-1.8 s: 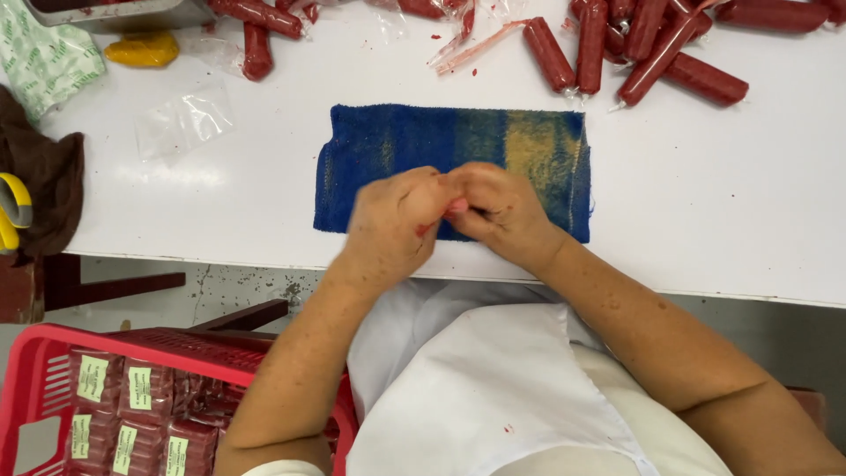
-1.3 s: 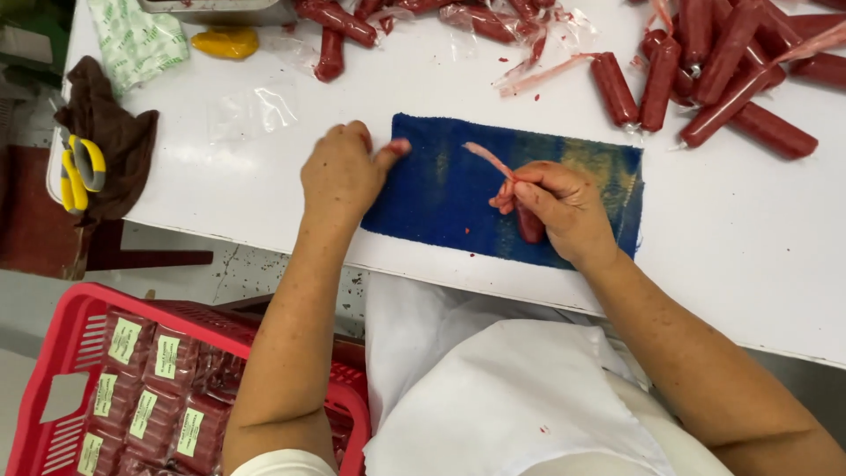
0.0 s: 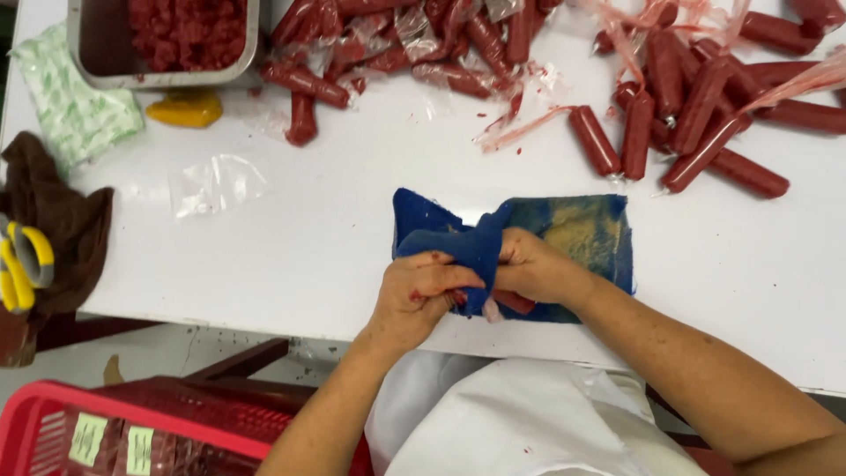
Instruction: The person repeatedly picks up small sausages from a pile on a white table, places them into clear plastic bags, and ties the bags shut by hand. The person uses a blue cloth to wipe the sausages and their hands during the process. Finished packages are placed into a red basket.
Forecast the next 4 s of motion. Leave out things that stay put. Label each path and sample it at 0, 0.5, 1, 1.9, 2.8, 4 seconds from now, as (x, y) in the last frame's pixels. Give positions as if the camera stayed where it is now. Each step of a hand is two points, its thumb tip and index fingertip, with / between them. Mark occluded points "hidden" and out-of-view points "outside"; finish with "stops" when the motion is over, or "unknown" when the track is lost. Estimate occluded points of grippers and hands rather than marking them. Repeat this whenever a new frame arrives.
blue cloth with yellow patch: (513, 254) (502, 247) (497, 257) (503, 240) stops
red sausage in clear plastic: (513, 299) (509, 301) (540, 274) (512, 304) (538, 325) (564, 420)
left hand: (471, 294)/(479, 278) (446, 262)/(453, 274) (372, 200)/(377, 139) (490, 339)/(473, 273) (550, 247)/(563, 270) (521, 416)/(523, 423)
right hand: (464, 281)/(478, 299) (464, 283)/(482, 306) (515, 229)/(511, 258) (571, 203)/(531, 213) (545, 298)/(531, 317) (584, 446)/(566, 443)

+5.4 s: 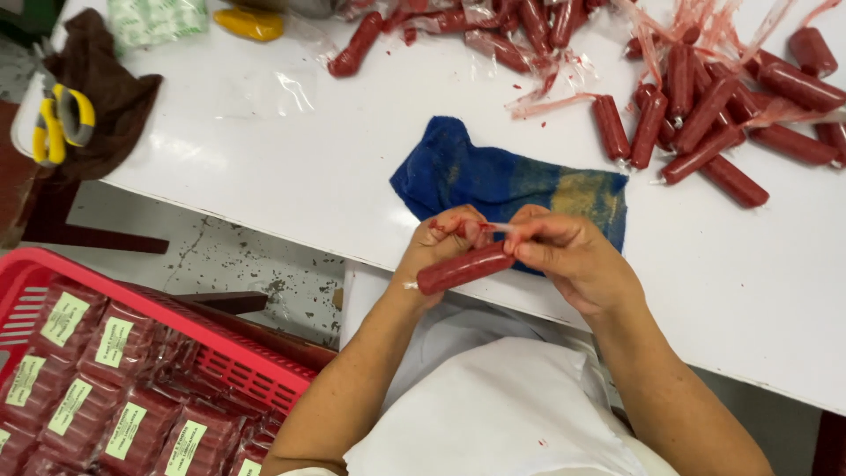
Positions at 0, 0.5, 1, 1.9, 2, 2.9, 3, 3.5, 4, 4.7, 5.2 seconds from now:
red sausage in clear plastic: (464, 267) (507, 254) (490, 229) (447, 220) (441, 209) (315, 93) (301, 52) (499, 180) (490, 251) (457, 228) (483, 206)
left hand: (480, 222)/(478, 237) (430, 183)/(431, 183) (515, 240)/(490, 189) (465, 231)/(466, 193) (457, 215)/(467, 174) (325, 96)/(335, 80) (310, 47)/(330, 46) (304, 194)/(309, 192) (471, 311)/(473, 324) (494, 222)/(506, 252) (504, 224)/(500, 243)
right hand: (517, 248)/(511, 244) (523, 246)/(527, 261) (514, 209)/(507, 196) (480, 209)/(465, 219) (471, 185)/(468, 204) outside (316, 63)/(303, 66) (480, 189)/(477, 199) (502, 282)/(486, 301) (492, 202)/(490, 196) (499, 221)/(505, 208)

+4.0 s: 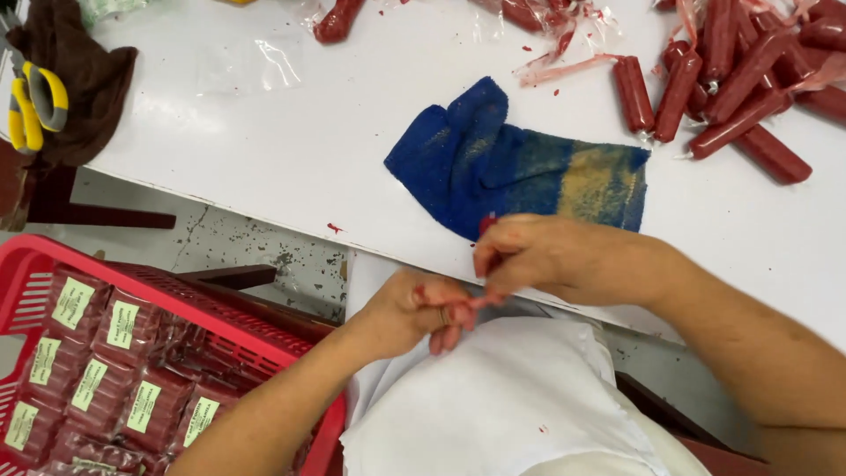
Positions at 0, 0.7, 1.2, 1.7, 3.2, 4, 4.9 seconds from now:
red sausage in clear plastic: (490, 245) (456, 216) (483, 194) (542, 212) (536, 201) (527, 204) (530, 197)
left hand: (470, 307)/(472, 320) (498, 207)/(510, 240) (507, 215)/(503, 235) (535, 215)/(536, 181) (534, 195)/(532, 193) (527, 204)/(521, 198) (529, 191)/(529, 164)
right hand: (502, 282)/(485, 301) (494, 190)/(492, 182) (501, 213)/(507, 198) (546, 224)/(548, 219) (528, 204)/(544, 187) (529, 191)/(531, 189) (528, 187)/(531, 191)

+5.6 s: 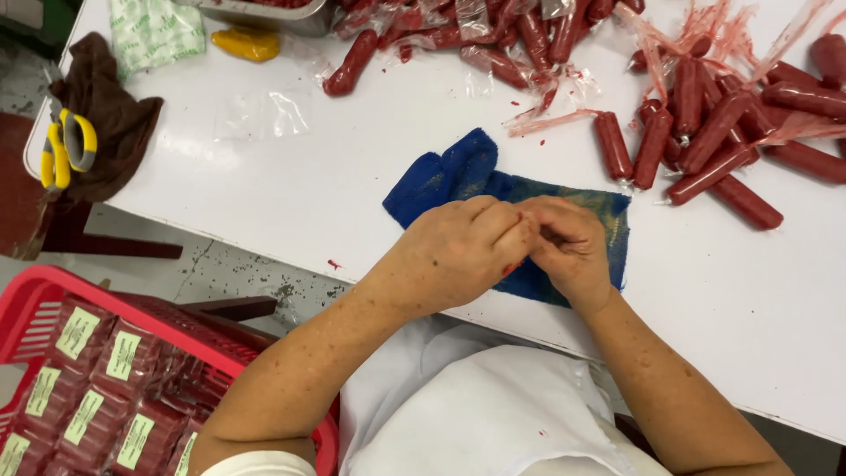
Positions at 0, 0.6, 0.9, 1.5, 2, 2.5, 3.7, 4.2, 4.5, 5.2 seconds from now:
red sausage in clear plastic: (545, 238) (535, 261) (770, 139) (808, 127) stops
red sausage in clear plastic: hidden outside outside (484, 223) (489, 289) (399, 220) (156, 156) (297, 152) (396, 259) (445, 270)
left hand: (517, 239)/(518, 231) (546, 195)/(551, 198) outside (458, 223)/(451, 206) (514, 238)/(514, 170) (466, 219)/(457, 213) (269, 167)/(286, 153) (330, 131)/(344, 147) (368, 255)/(373, 251) (469, 264)/(454, 215)
right hand: (517, 231)/(522, 223) (530, 222)/(519, 223) (726, 100)/(740, 69) (584, 128)/(551, 133) (478, 217)/(481, 241) (473, 101)/(457, 87) outside (382, 170)/(383, 191) (423, 246)/(431, 256) (483, 223)/(473, 219)

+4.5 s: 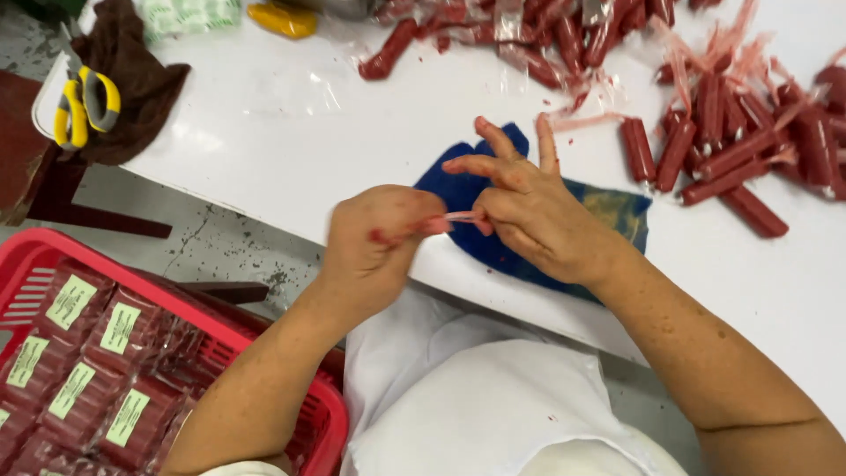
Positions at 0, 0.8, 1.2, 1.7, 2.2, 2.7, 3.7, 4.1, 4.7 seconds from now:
red sausage in clear plastic: (492, 222) (501, 243) (504, 251) (448, 235) (351, 199) (378, 131) (488, 299) (503, 200) (525, 261)
left hand: (441, 224)/(446, 221) (522, 244)/(507, 197) (532, 256)/(508, 270) (467, 234)/(454, 244) (361, 177)/(374, 164) (359, 97)/(372, 105) (532, 289)/(496, 298) (538, 229)/(532, 254) (559, 255)/(535, 244)
right hand: (485, 221)/(486, 234) (530, 208)/(519, 204) (575, 234)/(538, 221) (496, 166)/(498, 186) outside (393, 114)/(395, 138) (561, 272)/(557, 270) (555, 211)/(547, 212) (559, 255)/(543, 238)

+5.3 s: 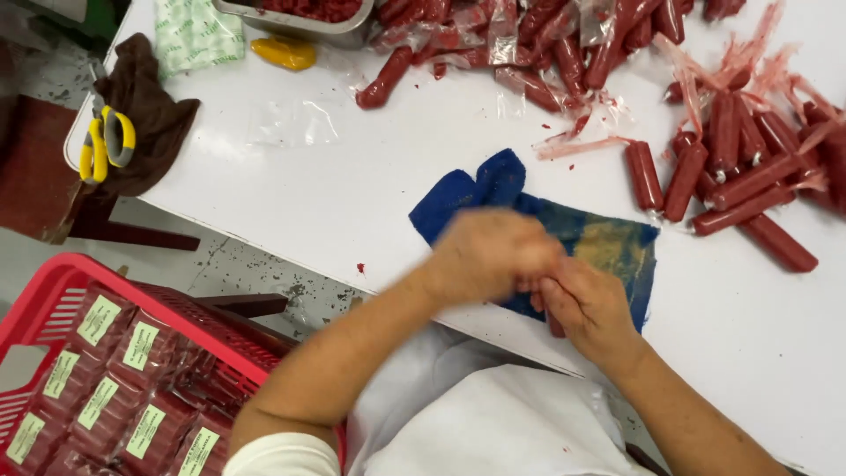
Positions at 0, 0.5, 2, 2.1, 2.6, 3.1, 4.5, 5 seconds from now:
red sausage in clear plastic: (553, 311) (823, 135) stops
bent red sausage in loose plastic: (385, 78) (411, 72) (449, 286) (416, 286) (329, 230) (357, 127) (538, 301) (543, 275)
left hand: (542, 263)/(553, 263) (418, 89)/(402, 81) (467, 290)/(444, 293) (444, 299)/(432, 297) (352, 212)/(374, 230) (348, 107)/(358, 118) (534, 298)/(530, 314) (555, 300)/(527, 251)
right hand: (545, 287)/(541, 280) (620, 253)/(610, 243) (483, 249)/(488, 256) (482, 225)/(505, 237) outside (378, 133)/(397, 150) (578, 290)/(552, 309) (539, 276)/(550, 261)

